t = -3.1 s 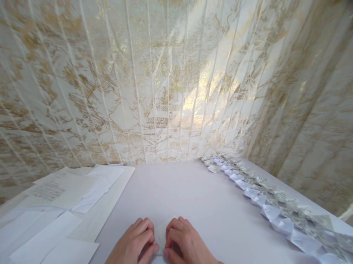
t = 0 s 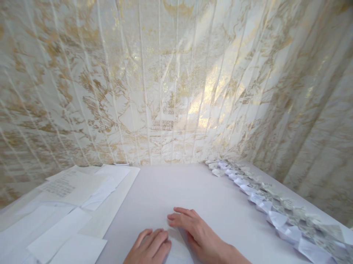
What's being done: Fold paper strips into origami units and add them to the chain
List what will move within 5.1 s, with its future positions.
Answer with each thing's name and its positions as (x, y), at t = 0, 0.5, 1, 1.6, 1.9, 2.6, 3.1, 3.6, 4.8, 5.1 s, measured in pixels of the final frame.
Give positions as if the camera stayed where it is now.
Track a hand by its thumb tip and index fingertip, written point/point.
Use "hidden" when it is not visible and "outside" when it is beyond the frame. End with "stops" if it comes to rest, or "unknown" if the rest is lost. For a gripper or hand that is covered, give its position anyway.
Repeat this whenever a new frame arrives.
cream printed paper piece: (175, 242) (166, 243) (169, 244) (169, 243) (165, 247) (163, 247) (159, 243) (161, 246) (166, 248) (161, 235)
right hand: (190, 234)/(170, 228) (183, 246)/(166, 240) (181, 246)/(167, 234) (185, 241)/(170, 233) outside/(163, 247) (166, 261)/(164, 244) (164, 245)/(163, 248) (169, 244)/(169, 242) (185, 242)/(176, 230) (166, 249)/(169, 231)

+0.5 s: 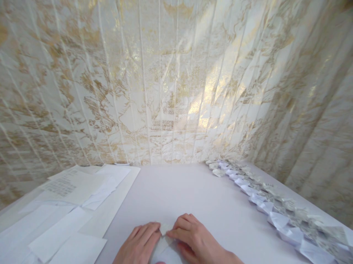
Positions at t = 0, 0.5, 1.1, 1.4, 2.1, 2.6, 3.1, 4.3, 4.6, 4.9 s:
cream printed paper piece: (165, 243) (168, 244) (169, 244) (164, 247) (162, 247) (159, 243) (160, 246) (166, 248) (160, 235) (158, 230)
left hand: (163, 263)/(162, 236) (157, 257)/(165, 237) (156, 253)/(165, 245) (160, 255)/(164, 248) unknown
right hand: (182, 246)/(165, 240) (180, 247)/(167, 234) (185, 241)/(169, 233) outside/(162, 247) (165, 261)/(164, 245) (163, 245)/(162, 249) (168, 245)/(169, 242) (184, 242)/(176, 231) (165, 249)/(168, 231) (167, 236)/(171, 238)

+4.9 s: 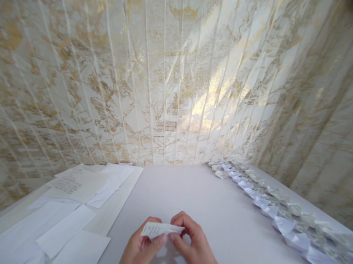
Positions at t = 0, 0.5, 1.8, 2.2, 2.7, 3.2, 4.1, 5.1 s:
cream printed paper piece: (162, 230) (168, 231) (167, 234) (166, 234) (167, 234) (167, 235) (165, 234) (172, 236)
left hand: (165, 232)/(163, 234) (155, 242)/(163, 233) (156, 239)/(155, 246) (156, 239)/(155, 245) (157, 237)/(156, 245) (155, 239)/(155, 245) (153, 240)/(154, 245) (159, 236)/(164, 235)
right hand: (170, 237)/(174, 238) (188, 225)/(183, 233) (178, 231)/(180, 233) (177, 230)/(180, 232) (178, 228)/(181, 233) (175, 220)/(180, 228) (171, 251)/(162, 249) (179, 245)/(168, 231)

